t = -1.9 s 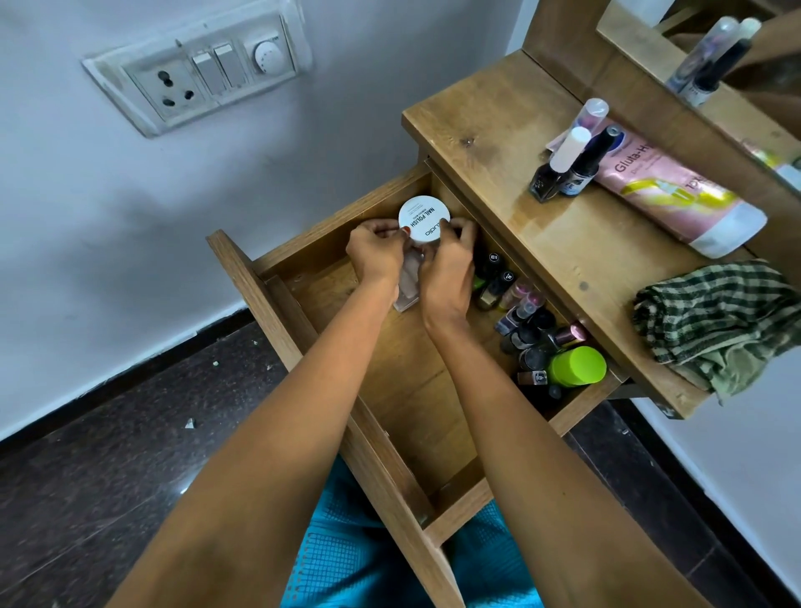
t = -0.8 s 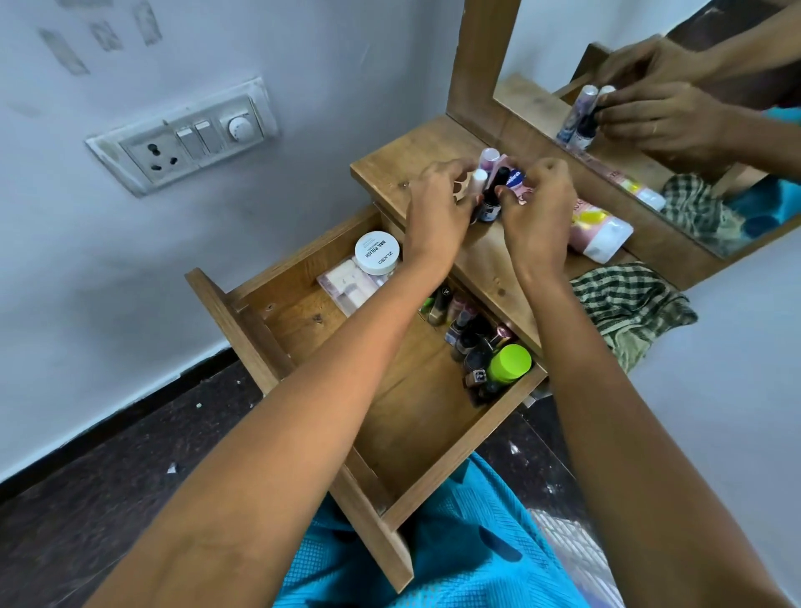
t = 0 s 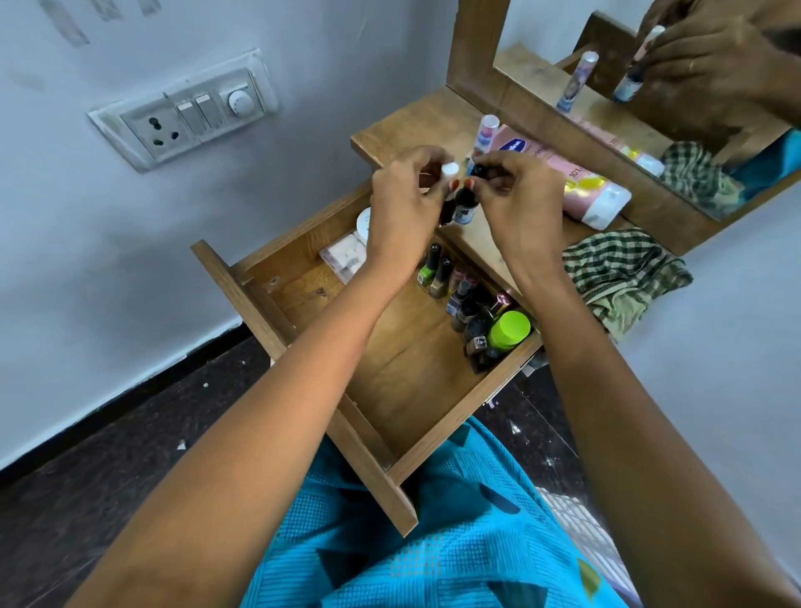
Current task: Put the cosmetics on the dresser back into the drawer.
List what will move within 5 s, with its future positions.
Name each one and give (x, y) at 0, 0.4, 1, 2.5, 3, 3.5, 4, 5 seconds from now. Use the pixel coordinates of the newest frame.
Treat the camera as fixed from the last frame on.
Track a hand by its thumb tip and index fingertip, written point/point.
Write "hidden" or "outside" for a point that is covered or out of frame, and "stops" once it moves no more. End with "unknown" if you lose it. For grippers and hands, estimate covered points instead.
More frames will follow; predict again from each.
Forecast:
dark nail polish bottle with white cap: (448, 192) (411, 262) (410, 273) stops
nail polish bottle with black cap: (468, 199) (433, 268) (421, 288) stops
slim pink and blue lip balm tube: (483, 143) (483, 143) (483, 143) (480, 148) (478, 158) (441, 253) (444, 285) (448, 289)
left hand: (448, 177)/(447, 155) (401, 256)/(410, 241) (399, 272)/(414, 258) (436, 173)/(448, 158) (455, 182)/(463, 163) (429, 268)/(433, 257) (433, 290)/(440, 290) (435, 264)/(439, 255)
right hand: (471, 177)/(475, 156) (437, 259)/(434, 247) (428, 279)/(428, 267) (466, 133)/(486, 122) (472, 143)/(480, 121) (443, 240)/(438, 229) (451, 274)/(446, 269) (489, 245)/(482, 233)

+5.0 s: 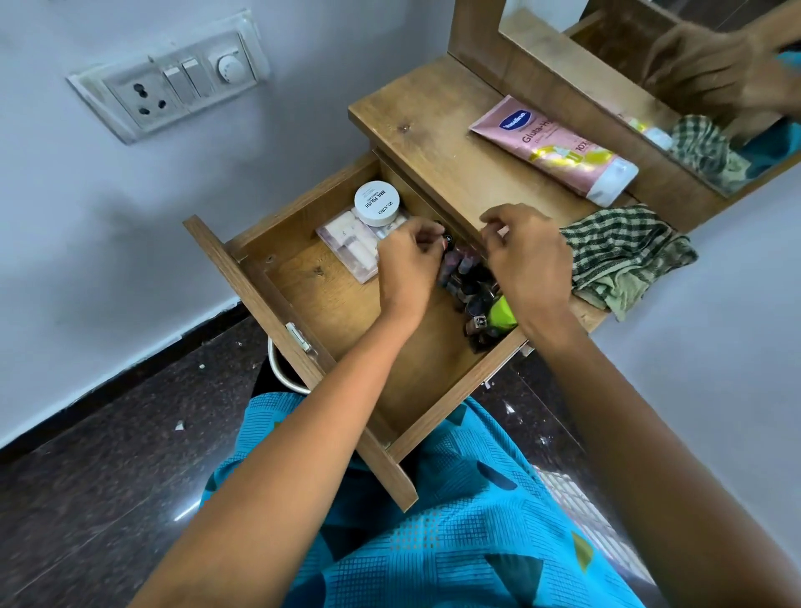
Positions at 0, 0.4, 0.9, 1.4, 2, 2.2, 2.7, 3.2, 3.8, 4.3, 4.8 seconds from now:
pink Vaseline lotion tube: (556, 150) (556, 143) (561, 140) (555, 129) (420, 201) (378, 256) (362, 333) (358, 352) (361, 371) (349, 384) (349, 384)
wooden dresser drawer: (363, 316) (363, 316) (363, 316) (363, 316) (363, 316) (363, 316) (363, 316) (363, 316) (363, 316) (363, 316) (376, 304)
left hand: (437, 240)/(441, 231) (504, 177)/(498, 179) (526, 137)/(527, 142) (517, 119)/(513, 129) (375, 169)/(373, 168) (333, 211)/(326, 209) (333, 287)/(318, 275) (319, 302)/(314, 291) (314, 302)/(311, 288) (291, 297)/(302, 278) (274, 379)/(289, 349)
right hand: (493, 220)/(485, 208) (587, 179)/(616, 144) (596, 181)/(615, 144) (580, 175)/(615, 131) (465, 259)/(490, 207) (422, 305)/(447, 264) (394, 381)/(412, 331) (389, 399)/(402, 346) (383, 391)/(394, 367) (372, 347)/(366, 335) (286, 464)/(295, 422)

